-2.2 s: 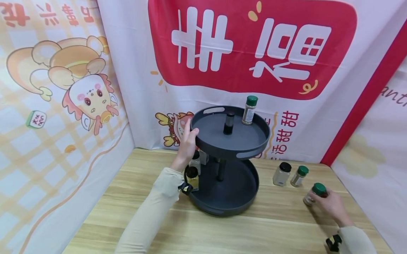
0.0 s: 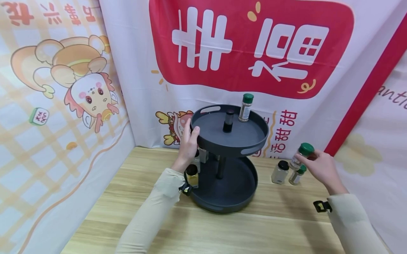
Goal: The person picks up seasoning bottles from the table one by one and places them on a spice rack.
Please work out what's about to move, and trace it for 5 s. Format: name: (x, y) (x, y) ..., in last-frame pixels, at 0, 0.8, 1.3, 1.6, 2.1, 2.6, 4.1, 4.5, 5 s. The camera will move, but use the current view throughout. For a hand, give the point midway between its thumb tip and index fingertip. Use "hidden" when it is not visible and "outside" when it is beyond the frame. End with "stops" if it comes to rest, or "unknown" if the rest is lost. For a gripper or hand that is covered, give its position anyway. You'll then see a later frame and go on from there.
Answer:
large green-capped spice bottle: (301, 156) (295, 143) (291, 135) (290, 131) (285, 124) (283, 119) (269, 115) (265, 115) (264, 119)
right hand: (295, 156) (289, 141) (284, 132) (283, 128) (279, 122) (277, 115) (263, 112) (259, 113) (258, 117)

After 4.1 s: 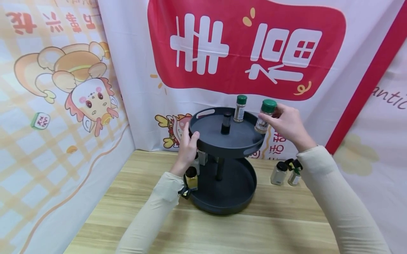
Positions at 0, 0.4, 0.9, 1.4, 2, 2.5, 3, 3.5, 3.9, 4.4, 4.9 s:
large green-capped spice bottle: (265, 116) (262, 118) (260, 121) (261, 124) (261, 125) (257, 126) (252, 120) stops
right hand: (258, 113) (255, 115) (254, 119) (254, 120) (255, 122) (257, 123) (270, 130) (274, 150) (277, 162) (280, 170) (282, 172)

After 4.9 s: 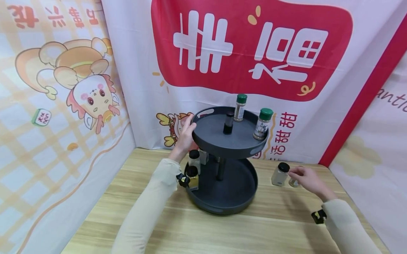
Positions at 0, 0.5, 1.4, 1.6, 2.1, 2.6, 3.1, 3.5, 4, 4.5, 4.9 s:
right hand: (284, 173) (286, 175) (286, 179) (285, 180) (285, 180) (286, 179) (286, 172) (281, 168) (277, 169) stops

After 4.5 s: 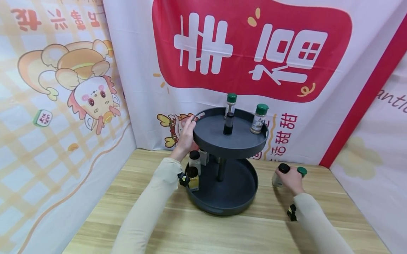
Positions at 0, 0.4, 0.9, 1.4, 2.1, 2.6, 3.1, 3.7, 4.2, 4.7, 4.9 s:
black-capped square jar of pale seasoning: (280, 175) (280, 175) (280, 176) (280, 176) (281, 175) (280, 171) (282, 167) (283, 163) (285, 162) (286, 156) (287, 153)
right hand: (277, 171) (276, 172) (275, 173) (277, 174) (277, 173) (277, 171) (279, 166) (281, 164) (282, 161) (284, 156) (285, 154)

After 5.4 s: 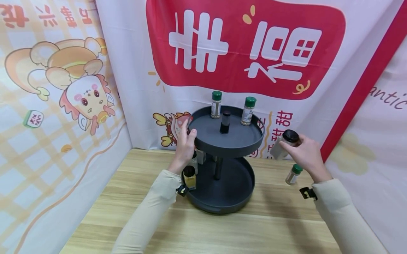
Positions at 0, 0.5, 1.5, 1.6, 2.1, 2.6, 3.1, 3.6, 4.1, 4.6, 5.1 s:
black-capped square jar of pale seasoning: (284, 144) (286, 137) (286, 123) (286, 121) (281, 117) (273, 115) (264, 117) (260, 119) (257, 123) stops
right hand: (281, 143) (283, 134) (284, 119) (283, 117) (278, 110) (268, 107) (259, 109) (254, 114) (252, 120) stops

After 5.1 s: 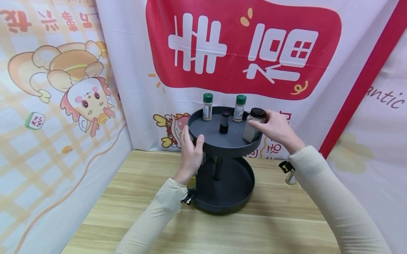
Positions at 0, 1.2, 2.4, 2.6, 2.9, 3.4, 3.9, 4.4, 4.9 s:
left hand: (191, 129) (186, 117) (186, 120) (186, 120) (186, 121) (187, 124) stops
right hand: (250, 121) (278, 150) (298, 166) (299, 166) (298, 167) (295, 168) (295, 166) (291, 168) (291, 171)

